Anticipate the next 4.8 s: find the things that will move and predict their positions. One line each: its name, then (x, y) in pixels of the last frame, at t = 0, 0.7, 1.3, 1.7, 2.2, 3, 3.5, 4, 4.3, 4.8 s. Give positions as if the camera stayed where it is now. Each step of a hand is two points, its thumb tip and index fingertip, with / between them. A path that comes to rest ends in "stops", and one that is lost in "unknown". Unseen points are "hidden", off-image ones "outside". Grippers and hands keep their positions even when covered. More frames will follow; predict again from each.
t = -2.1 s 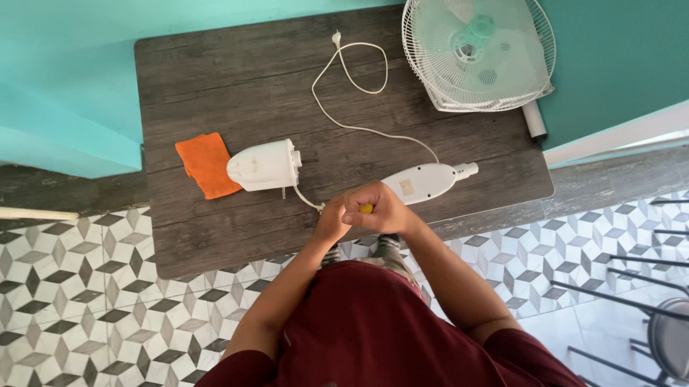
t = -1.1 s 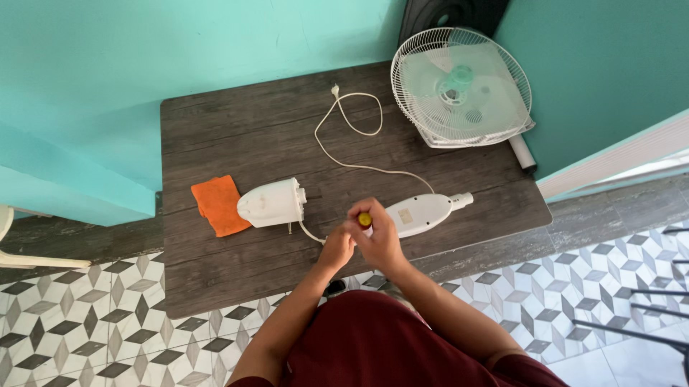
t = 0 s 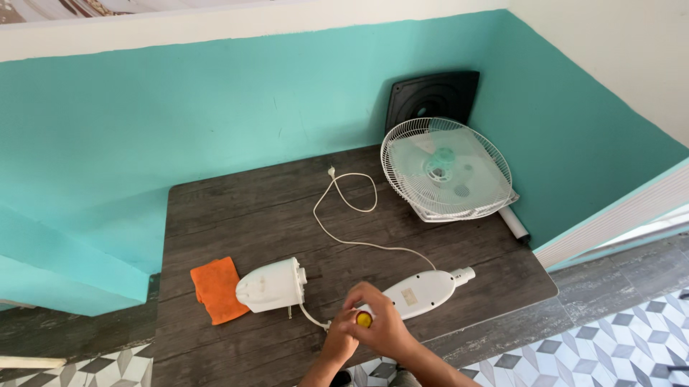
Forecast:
red screwdriver with yellow cap: (363, 319) (385, 302) (360, 309) (359, 298) (341, 306) (336, 303) (346, 292) (350, 307) (351, 303) (361, 309)
white oblong fan stand cover: (411, 297) (425, 294) (410, 290) (397, 296) (398, 296) (396, 294) (398, 296) (399, 297) (403, 299) (403, 300)
white fan stand housing with wiring and cord: (411, 300) (426, 298) (410, 294) (397, 300) (398, 299) (396, 297) (398, 299) (399, 301) stops
left hand: (364, 318)/(365, 314) (374, 316)/(377, 311) (362, 314)/(363, 306) (348, 314)/(348, 309) (350, 315)/(351, 308) (348, 315)/(344, 299) (350, 318)/(350, 309) (355, 321)/(351, 306) (356, 334)/(352, 311) (354, 330)/(354, 316)
right hand: (343, 329)/(349, 313) (376, 305)/(372, 298) (344, 309)/(348, 312) (345, 294)/(343, 301) (326, 314)/(332, 308) (328, 307)/(333, 296) (348, 286)/(339, 284) (341, 315)/(348, 302) (349, 305)/(346, 301) (355, 293)/(359, 315)

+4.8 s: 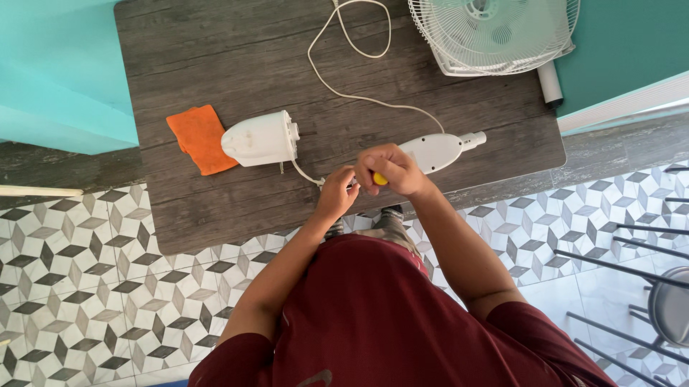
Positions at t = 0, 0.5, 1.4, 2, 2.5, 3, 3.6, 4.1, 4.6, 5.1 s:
red screwdriver with yellow cap: (376, 178) (367, 184) (364, 175) (351, 206) (358, 183) (346, 198) (338, 222) (387, 173) (476, 153) (493, 146)
white oblong fan stand cover: (420, 157) (412, 159) (417, 163) (408, 166) (413, 167) (410, 171) (407, 169) (390, 179) (402, 169) (406, 167)
white fan stand housing with wiring and cord: (420, 160) (412, 162) (417, 166) (408, 170) (413, 170) (410, 175) (407, 172) (392, 183) (402, 172) (407, 170)
left hand: (359, 184)/(360, 171) (358, 178)/(357, 175) (358, 183)/(357, 178) (358, 184)/(353, 186) (353, 185)/(352, 181) (358, 190)/(355, 183) (362, 195)/(353, 192) (365, 199)/(354, 172) (361, 203)/(355, 176) (365, 195)/(358, 170)
right hand: (369, 160)/(373, 184) (352, 201)/(356, 182) (357, 168)/(356, 168) (323, 217)/(343, 211) (336, 193)/(351, 184) (326, 205)/(338, 193) (316, 228)/(322, 227) (394, 152)/(394, 167) (541, 145)/(537, 148) (536, 155)/(534, 153)

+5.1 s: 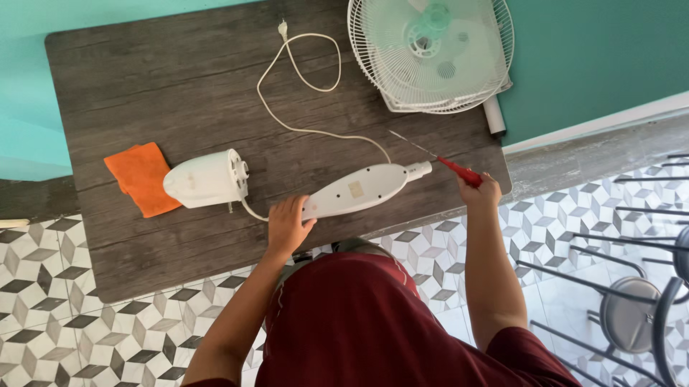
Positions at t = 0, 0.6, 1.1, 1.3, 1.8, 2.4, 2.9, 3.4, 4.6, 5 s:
red screwdriver with yellow cap: (444, 162) (434, 150) (406, 164) (406, 164) (406, 164) (406, 164) (406, 164) (406, 164) (411, 173) (430, 175)
white oblong fan stand cover: (355, 190) (359, 193) (367, 192) (366, 193) (362, 194) (363, 197) (365, 195) (366, 198) (370, 187) (369, 188)
white fan stand housing with wiring and cord: (356, 193) (361, 197) (365, 197) (365, 198) (364, 202) (365, 205) (367, 203) (368, 204) (372, 194) (373, 199)
left hand: (315, 221)/(305, 197) (325, 224)/(310, 201) (312, 223)/(296, 203) (312, 225)/(297, 205) (315, 229)/(299, 208) (315, 230)/(298, 211) (315, 230)/(300, 210) (316, 228)/(301, 209) (330, 218)/(315, 199) (328, 217)/(314, 199)
right hand: (485, 170)/(483, 167) (464, 156)/(463, 156) (397, 189)/(405, 155) (361, 229)/(339, 182) (359, 218)/(340, 194) (358, 218)/(336, 194) (358, 219)/(338, 195) (357, 220)/(339, 191) (417, 201)/(431, 189) (448, 194)/(456, 188)

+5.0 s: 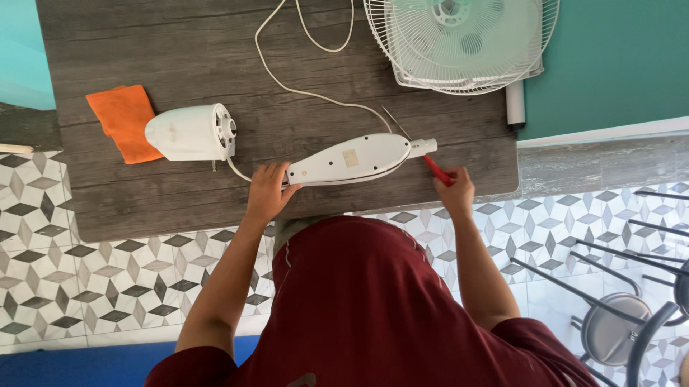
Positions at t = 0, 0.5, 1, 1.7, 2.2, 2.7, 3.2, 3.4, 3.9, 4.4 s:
red screwdriver with yellow cap: (422, 154) (535, 160) (533, 131) (326, 178) (296, 176) (286, 181) (283, 176) (291, 173) (289, 178) (274, 175)
white oblong fan stand cover: (350, 159) (357, 158) (358, 157) (355, 172) (354, 172) (355, 171) (356, 169) (356, 170) (357, 167) (354, 161)
left hand: (302, 185)/(289, 164) (327, 186)/(313, 160) (330, 184)/(315, 155) (316, 192)/(306, 169) (317, 193)/(304, 168) (318, 193)/(305, 167) (319, 191)/(305, 169) (318, 191)/(305, 166) (319, 191)/(305, 166) (317, 187)/(300, 163)
right hand: (438, 176)/(448, 172) (564, 163)/(577, 153) (559, 134)/(579, 112) (363, 167)/(343, 167) (307, 166)/(303, 171) (297, 179)/(290, 167) (290, 165)/(277, 164) (292, 149)/(289, 164) (305, 148)/(292, 156) (281, 171)/(274, 155)

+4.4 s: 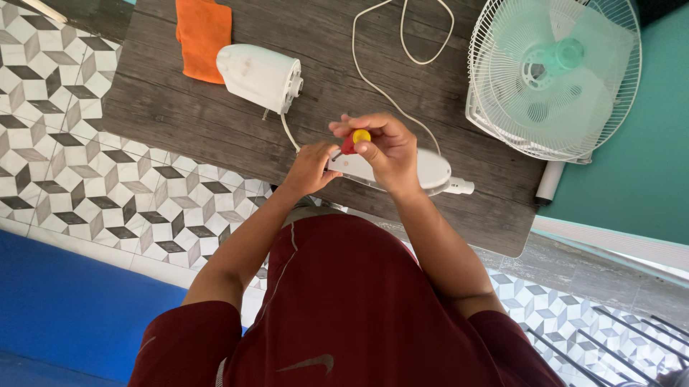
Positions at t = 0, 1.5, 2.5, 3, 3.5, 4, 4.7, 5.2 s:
red screwdriver with yellow cap: (350, 145) (488, 188) (485, 168) stops
white oblong fan stand cover: (388, 168) (398, 156) (391, 158) (419, 155) (429, 167) (417, 158) (374, 177) (369, 185)
white fan stand housing with wiring and cord: (385, 183) (395, 179) (388, 182) (370, 171) (369, 119) (378, 113) (384, 108) (384, 108)
left hand: (343, 176)/(339, 148) (348, 167)/(346, 141) (347, 172)/(342, 143) (334, 178)/(330, 148) (330, 141)/(321, 116) (343, 135)/(340, 105) (328, 177)/(338, 154) (325, 185)/(329, 165)
right hand: (357, 145)/(356, 127) (504, 213)/(497, 204) (392, 184)/(393, 135) (418, 186)/(439, 141) (423, 195)/(453, 152) (410, 188)/(443, 144) (379, 205)/(384, 160) (383, 212)/(393, 172)

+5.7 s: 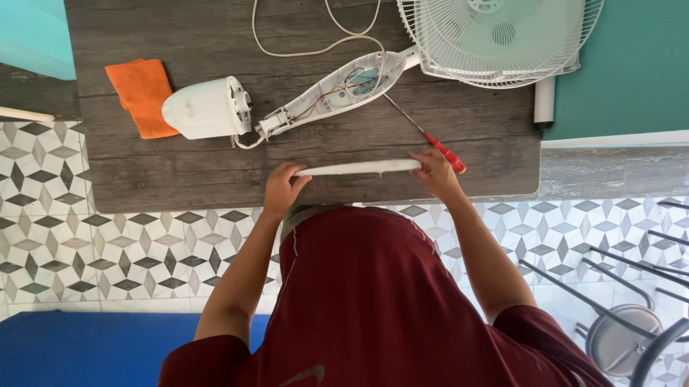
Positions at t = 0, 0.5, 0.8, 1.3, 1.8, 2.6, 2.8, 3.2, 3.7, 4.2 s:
red screwdriver with yellow cap: (425, 133) (425, 133) (425, 133) (425, 133) (430, 161) (408, 162) (401, 146) (378, 157) (287, 192) (211, 209)
left hand: (310, 178)/(304, 168) (305, 164)/(301, 156) (312, 183)/(302, 155) (319, 184)/(306, 151) (320, 183)/(309, 155) (319, 183)/(310, 158) (319, 184)/(309, 159) (317, 186)/(305, 159) (310, 187)/(303, 162) (307, 186)/(300, 163)
right hand: (411, 172)/(411, 153) (410, 157)/(410, 151) (410, 157)/(414, 146) (439, 163)/(449, 139) (438, 189)/(443, 177) (390, 150)/(399, 141) (386, 149)/(392, 138) (380, 157)/(385, 145) (337, 177)/(342, 162) (296, 186)/(295, 172)

